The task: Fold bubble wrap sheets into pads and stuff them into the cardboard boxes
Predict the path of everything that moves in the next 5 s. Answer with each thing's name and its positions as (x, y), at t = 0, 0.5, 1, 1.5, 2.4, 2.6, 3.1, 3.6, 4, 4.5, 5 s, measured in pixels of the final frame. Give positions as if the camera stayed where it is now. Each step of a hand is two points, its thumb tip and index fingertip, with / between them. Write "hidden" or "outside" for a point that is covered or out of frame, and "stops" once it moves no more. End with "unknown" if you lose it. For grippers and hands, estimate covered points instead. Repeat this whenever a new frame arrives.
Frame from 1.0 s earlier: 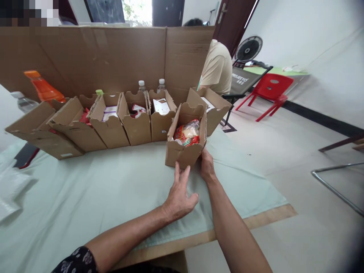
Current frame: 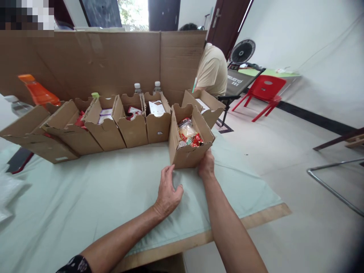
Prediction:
cardboard box with red and yellow snack packets: (189, 140) (191, 133) (185, 120) (179, 113) stops
cardboard box with white carton: (157, 118) (157, 118) (157, 118) (157, 118) (157, 118) (157, 118) (157, 118) (153, 118) (152, 143) (184, 171) (177, 167)
left hand: (178, 186)/(175, 166) (180, 170)/(182, 158) (185, 152)/(182, 142) (181, 148)/(182, 142) (150, 204)/(158, 195) (149, 203)/(156, 195) (150, 203)/(156, 196) (149, 201)/(155, 195) (133, 187)/(133, 172) (137, 186)/(135, 169) (141, 181)/(143, 165)
right hand: (207, 143)/(197, 142) (211, 144)/(198, 144) (208, 146)/(204, 146) (204, 146)/(201, 146) (190, 150)/(190, 150) (178, 151)/(179, 151) (163, 120)/(164, 107) (159, 120)/(160, 119) (161, 152)/(169, 151) (222, 208)/(231, 189) (185, 203)/(193, 192)

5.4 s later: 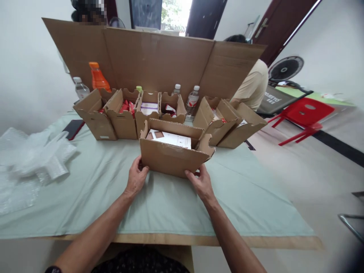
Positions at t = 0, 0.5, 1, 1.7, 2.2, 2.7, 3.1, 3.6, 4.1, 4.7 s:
cardboard box with white carton: (173, 150) (172, 143) (171, 140) (170, 138) (167, 136) stops
left hand: (147, 166)/(147, 156) (148, 160)/(145, 152) (147, 158)/(146, 151) (148, 162)/(144, 150) (147, 164)/(143, 152) (127, 159)/(127, 153) (122, 150)/(121, 142) (125, 150)/(126, 147) (140, 157)/(141, 146) (142, 155)/(145, 145)
right hand: (186, 169)/(190, 162) (184, 162)/(186, 156) (185, 160)/(185, 157) (184, 160)/(183, 159) (185, 163)/(184, 159) (186, 163)/(185, 161) (186, 162)/(185, 161) (186, 163)/(185, 161) (184, 161)/(183, 161) (183, 159)/(183, 160)

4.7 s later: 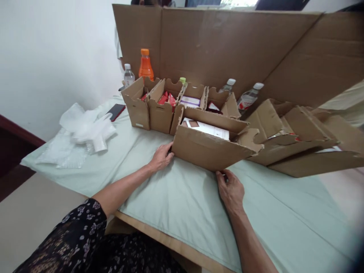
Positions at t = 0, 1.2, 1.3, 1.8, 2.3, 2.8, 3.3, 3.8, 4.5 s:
bubble wrap sheet: (88, 129) (88, 129) (88, 129) (85, 131) (94, 136) (169, 191) (174, 190) (180, 196) (168, 186)
left hand: (172, 154)/(177, 144) (164, 168)/(168, 155) (154, 175)/(158, 164) (98, 148)/(96, 137) (117, 156)/(110, 136) (192, 244)/(205, 225) (159, 198)/(162, 198) (144, 170)/(142, 166) (138, 168)/(135, 161)
right hand: (218, 172)/(217, 172) (219, 172)/(218, 170) (219, 172)/(217, 171) (218, 172)/(217, 172) (217, 172)/(216, 172) (216, 174)/(213, 173) (192, 198)/(191, 191) (227, 199)/(225, 194) (188, 208)/(188, 201)

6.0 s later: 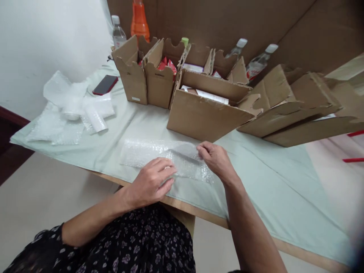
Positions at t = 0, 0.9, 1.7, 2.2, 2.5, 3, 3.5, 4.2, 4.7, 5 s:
left hand: (171, 177)/(178, 173) (171, 165)/(169, 168) (171, 175)/(167, 179) (171, 172)/(172, 174) (174, 167)/(178, 165) (169, 163)/(170, 150) (163, 157)/(162, 144) (170, 156)/(170, 143) (156, 145)/(153, 135) (155, 146)/(153, 135)
right hand: (198, 147)/(197, 153) (188, 158)/(188, 148) (190, 161)/(190, 164) (192, 168)/(193, 173) (189, 165)/(187, 164) (184, 162)/(184, 152) (188, 158)/(192, 148) (187, 160)/(187, 151) (187, 160)/(187, 151) (190, 162)/(188, 154)

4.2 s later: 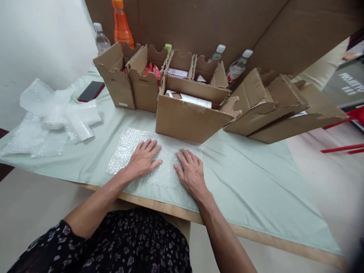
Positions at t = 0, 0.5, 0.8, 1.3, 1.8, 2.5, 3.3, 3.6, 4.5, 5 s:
bubble wrap sheet: (156, 159) (157, 160) (157, 160) (160, 162) (157, 158) (160, 162) (170, 162) (168, 163) (158, 185) (160, 196)
left hand: (160, 160)/(160, 146) (145, 150)/(142, 139) (144, 151)/(142, 140) (144, 150)/(143, 140) (156, 160)/(158, 148) (143, 180)/(148, 163) (130, 153)/(129, 155) (131, 151)/(131, 149) (141, 133)/(148, 132) (169, 145)/(176, 141)
right hand: (176, 163)/(176, 154) (177, 163)/(176, 154) (180, 165)/(178, 156) (197, 157)/(195, 153) (167, 166)/(166, 153) (205, 180)/(195, 173) (208, 179)/(209, 165) (205, 177)/(206, 169) (170, 221)/(177, 198) (156, 239)/(152, 238)

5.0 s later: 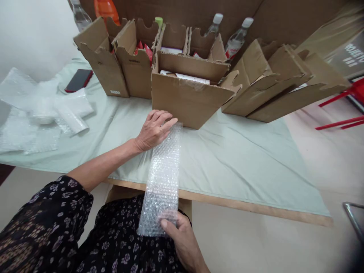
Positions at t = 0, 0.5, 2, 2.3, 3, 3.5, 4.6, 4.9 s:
bubble wrap sheet: (163, 180) (164, 154) (162, 155) (165, 155) (173, 160) (178, 176) (227, 82) (220, 88)
left hand: (168, 130)/(175, 125) (149, 174)/(157, 156) (150, 167)/(153, 162) (153, 171)/(154, 162) (158, 166)/(158, 156) (172, 181)/(180, 166) (172, 86)/(179, 85) (173, 86)/(179, 86)
right hand: (162, 219)/(159, 219) (182, 177)/(164, 171) (169, 173)/(168, 166) (168, 172)/(164, 168) (175, 167)/(174, 162) (178, 178)/(177, 160) (226, 75)/(228, 80) (219, 83)/(221, 87)

